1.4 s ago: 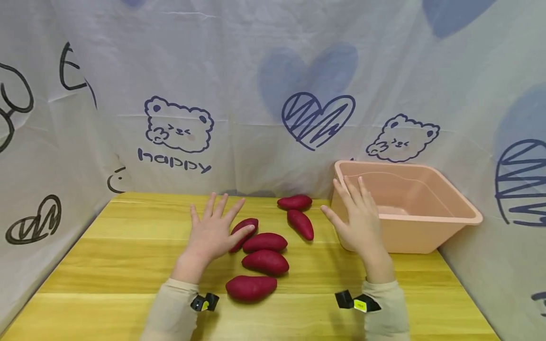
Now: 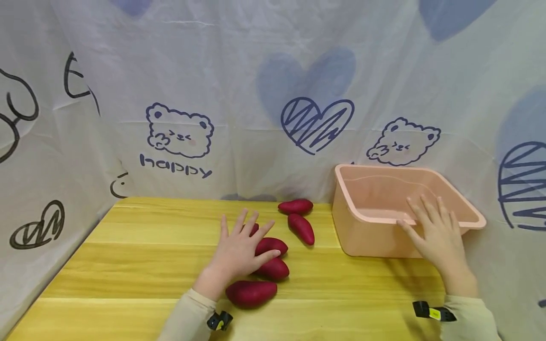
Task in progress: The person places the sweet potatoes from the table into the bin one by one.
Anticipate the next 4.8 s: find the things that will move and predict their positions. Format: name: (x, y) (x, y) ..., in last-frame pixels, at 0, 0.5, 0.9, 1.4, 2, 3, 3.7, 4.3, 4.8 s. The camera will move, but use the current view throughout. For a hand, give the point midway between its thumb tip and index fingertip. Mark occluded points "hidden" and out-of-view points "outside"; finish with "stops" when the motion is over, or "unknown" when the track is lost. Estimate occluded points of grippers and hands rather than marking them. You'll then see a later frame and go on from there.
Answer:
purple-red sweet potato: (252, 294) (252, 294) (252, 294) (252, 294) (252, 294) (255, 289) (255, 285) (254, 270) (262, 254)
left hand: (275, 232) (283, 242) (285, 257) (280, 281) (275, 297) (271, 290) (267, 285) (265, 270) (274, 258)

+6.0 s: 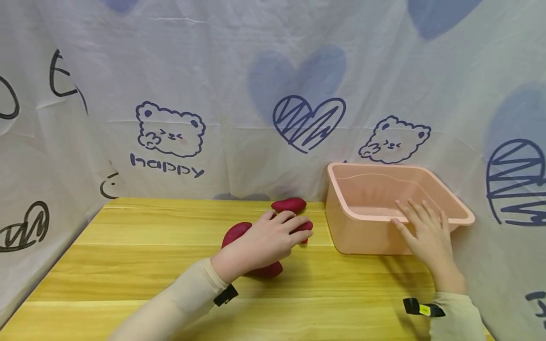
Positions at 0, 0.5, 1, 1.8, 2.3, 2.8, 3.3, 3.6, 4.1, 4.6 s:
purple-red sweet potato: (288, 230) (305, 225) (321, 216) (347, 197) (358, 191) (366, 189) (371, 189) (377, 190) stops
left hand: (300, 234) (315, 230) (329, 219) (354, 203) (364, 196) (371, 194) (376, 193) (380, 195) stops

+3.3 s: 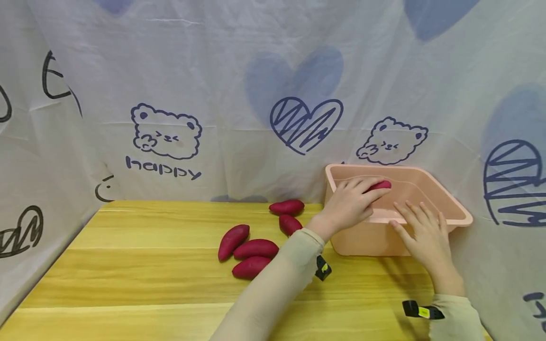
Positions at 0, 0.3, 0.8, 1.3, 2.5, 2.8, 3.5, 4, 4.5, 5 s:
left hand: (374, 195) (378, 196) (378, 197) (377, 199) (375, 199) (375, 198) (369, 200) (365, 207) (360, 219) (349, 231)

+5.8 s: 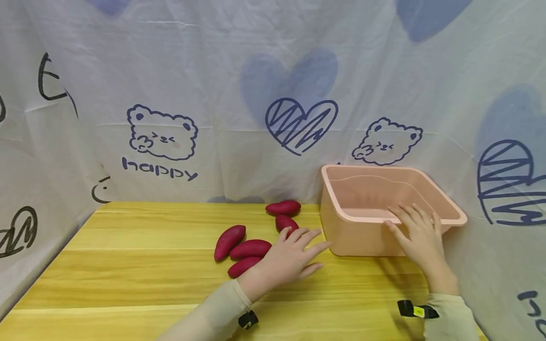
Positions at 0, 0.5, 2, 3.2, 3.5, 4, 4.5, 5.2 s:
purple-red sweet potato: (246, 266) (246, 266) (255, 269) (258, 267) (258, 267) (261, 264) (265, 258) (270, 253)
left hand: (322, 249) (304, 255) (279, 265) (271, 262) (274, 259) (280, 255) (282, 252) (286, 247)

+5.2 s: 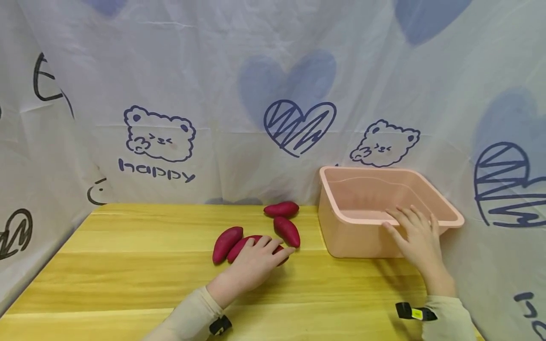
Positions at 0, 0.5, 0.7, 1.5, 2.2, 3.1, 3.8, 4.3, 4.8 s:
purple-red sweet potato: (269, 256) (276, 248) (280, 246) (299, 229) (313, 213) (334, 197) (348, 192) (351, 193) (354, 195)
left hand: (284, 249) (290, 244) (295, 241) (312, 226) (325, 212) (343, 194) (357, 192) (363, 194) (366, 198)

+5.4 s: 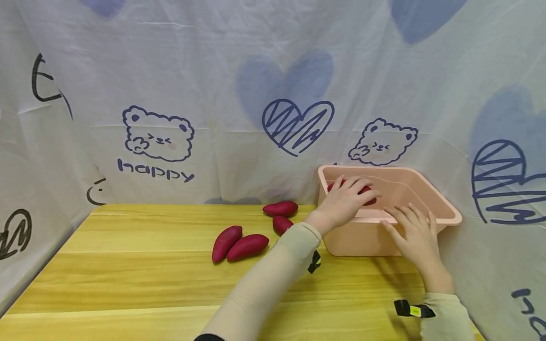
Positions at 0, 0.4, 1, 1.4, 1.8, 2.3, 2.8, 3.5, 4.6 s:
purple-red sweet potato: (353, 194) (355, 195) (362, 207) (368, 217) stops
left hand: (365, 195) (364, 194) (361, 195) (360, 195) (357, 194) (349, 195) (342, 200) (326, 212) (287, 227)

